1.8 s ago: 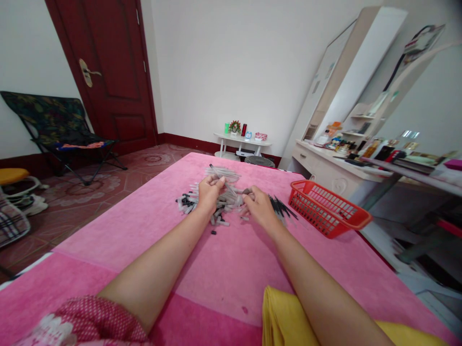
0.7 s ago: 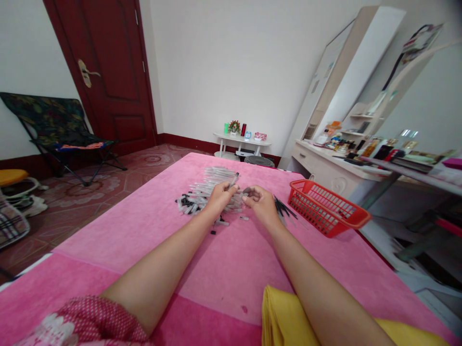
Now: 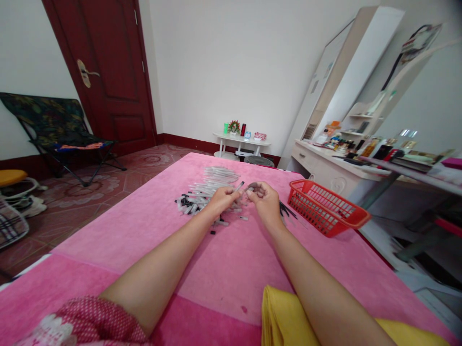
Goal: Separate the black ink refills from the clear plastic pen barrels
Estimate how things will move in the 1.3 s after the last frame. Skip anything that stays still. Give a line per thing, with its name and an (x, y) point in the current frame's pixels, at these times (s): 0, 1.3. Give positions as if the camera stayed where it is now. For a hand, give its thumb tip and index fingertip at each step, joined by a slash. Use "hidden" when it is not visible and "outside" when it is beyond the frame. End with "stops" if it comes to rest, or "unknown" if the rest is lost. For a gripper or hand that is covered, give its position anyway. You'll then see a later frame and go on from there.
left hand: (247, 191)/(240, 200) (223, 181)/(224, 176)

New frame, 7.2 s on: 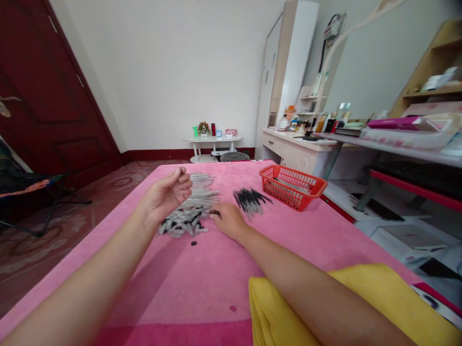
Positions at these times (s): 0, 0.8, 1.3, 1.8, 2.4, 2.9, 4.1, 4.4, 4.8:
clear plastic pen barrel: hidden (216, 199) (210, 194) (205, 201) (195, 201) (185, 195) (187, 195) (183, 197) (187, 197)
left hand: (175, 175)/(177, 176) (240, 245)/(231, 246) (237, 239)/(231, 241) (201, 199)/(203, 201) (198, 198)/(198, 201) (185, 191)/(188, 195) (183, 192)/(184, 196) stops
right hand: (214, 215)/(211, 214) (223, 207)/(221, 201) (224, 202)/(223, 202) (216, 204)/(214, 203) (234, 204)/(241, 202) (239, 204)/(243, 204) (224, 200)/(223, 200) stops

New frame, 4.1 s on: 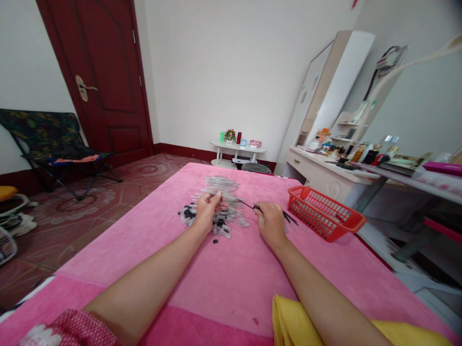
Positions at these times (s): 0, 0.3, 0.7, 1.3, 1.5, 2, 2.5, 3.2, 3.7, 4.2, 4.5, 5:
clear plastic pen barrel: (223, 197) (219, 198) (223, 199) (222, 194) (211, 193) (217, 195) (231, 200) (234, 203) stops
black ink refill: (247, 205) (247, 204) (246, 205) (233, 192) hidden hidden hidden hidden hidden hidden hidden hidden
small black pen end cap: (215, 241) (215, 241) (215, 241) (215, 241) (215, 241) (215, 240) (248, 206) (247, 206) (247, 206) hidden hidden hidden
left hand: (222, 193)/(219, 196) (218, 192)/(216, 196) (222, 192)/(219, 197) (219, 191)/(218, 194) (209, 189)/(209, 190) (213, 191)/(213, 193) (229, 197)/(228, 200) (231, 199)/(230, 202) stops
right hand: (255, 210)/(254, 209) (255, 209)/(254, 209) (255, 210)/(254, 209) (247, 209)/(246, 203) (223, 232)/(218, 230) (217, 240)/(216, 241) (249, 207)/(249, 206) (247, 207)/(248, 206) (247, 207)/(248, 207) (247, 205)/(247, 215) stops

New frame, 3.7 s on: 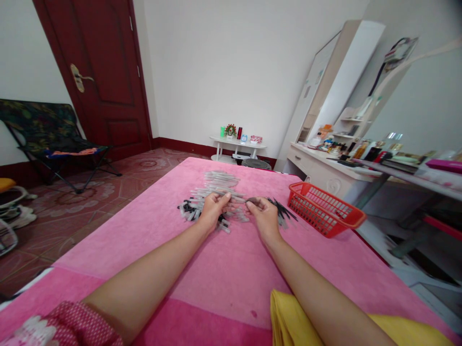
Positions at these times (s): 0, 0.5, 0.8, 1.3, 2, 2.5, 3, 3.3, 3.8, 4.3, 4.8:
clear plastic pen barrel: (235, 198) (235, 198) (235, 198) (235, 198) (235, 200) (224, 197) (233, 198) (240, 202) (239, 203) (244, 204) (246, 204)
clear pen cap: hidden hidden hidden hidden hidden (245, 221) (274, 193) (272, 194) (266, 195) (261, 198) (257, 199)
left hand: (233, 195)/(232, 197) (234, 195)/(232, 196) (232, 195)/(231, 197) (232, 194)/(231, 197) (233, 195)/(232, 199) (226, 189)/(226, 192) (237, 201)/(242, 196) (241, 207)/(248, 201) (240, 207)/(245, 205) (241, 209)/(243, 215) (242, 208)/(245, 213)
right hand: (247, 202)/(249, 202) (248, 200)/(247, 209) (247, 201)/(246, 212) (247, 201)/(246, 211) (248, 199)/(247, 213) (245, 222)/(245, 217) (267, 194)/(267, 193) (266, 195)/(265, 193) (265, 201)/(261, 197) (261, 200)/(256, 199) (257, 201)/(253, 203)

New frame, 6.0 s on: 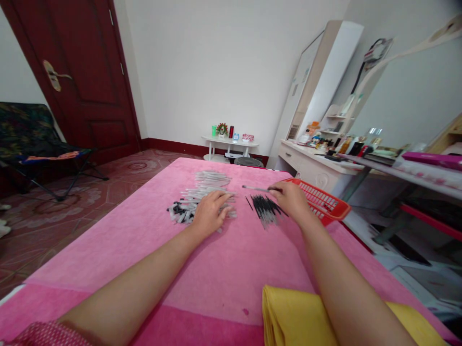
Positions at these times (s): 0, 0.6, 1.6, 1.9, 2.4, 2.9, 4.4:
clear plastic pen barrel: (260, 188) (289, 187) hidden hidden hidden hidden hidden
left hand: (232, 208)/(234, 196) (223, 210)/(228, 206) (218, 208)/(224, 204) (219, 208)/(226, 203) (221, 208)/(227, 203) (218, 206)/(224, 202) (216, 205)/(221, 202)
right hand: (272, 192)/(267, 192) (287, 190)/(286, 187) (238, 217)/(228, 209) (234, 219)/(231, 211) (240, 214)/(240, 212) (245, 209)/(249, 205) (266, 199)/(262, 199)

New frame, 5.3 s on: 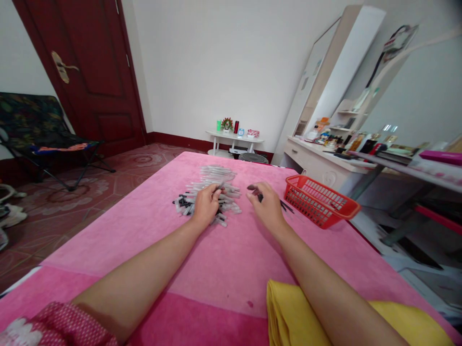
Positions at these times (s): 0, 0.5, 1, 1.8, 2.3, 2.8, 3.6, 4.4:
clear plastic pen barrel: (219, 187) (221, 185) (220, 186) (221, 187) (221, 192) (221, 192) (224, 185) (244, 193)
left hand: (220, 192)/(226, 192) (220, 192)/(225, 191) (220, 193)/(225, 191) (226, 189)/(229, 187) (229, 193)/(223, 176) (228, 192)/(212, 171) (226, 194)/(225, 171) (227, 203)/(242, 191)
right hand: (249, 195)/(248, 191) (227, 219)/(223, 215) (220, 222)/(220, 219) (244, 201)/(241, 202) (242, 203)/(243, 201) (242, 203)/(242, 202) (249, 198)/(247, 194) (256, 191)/(255, 186)

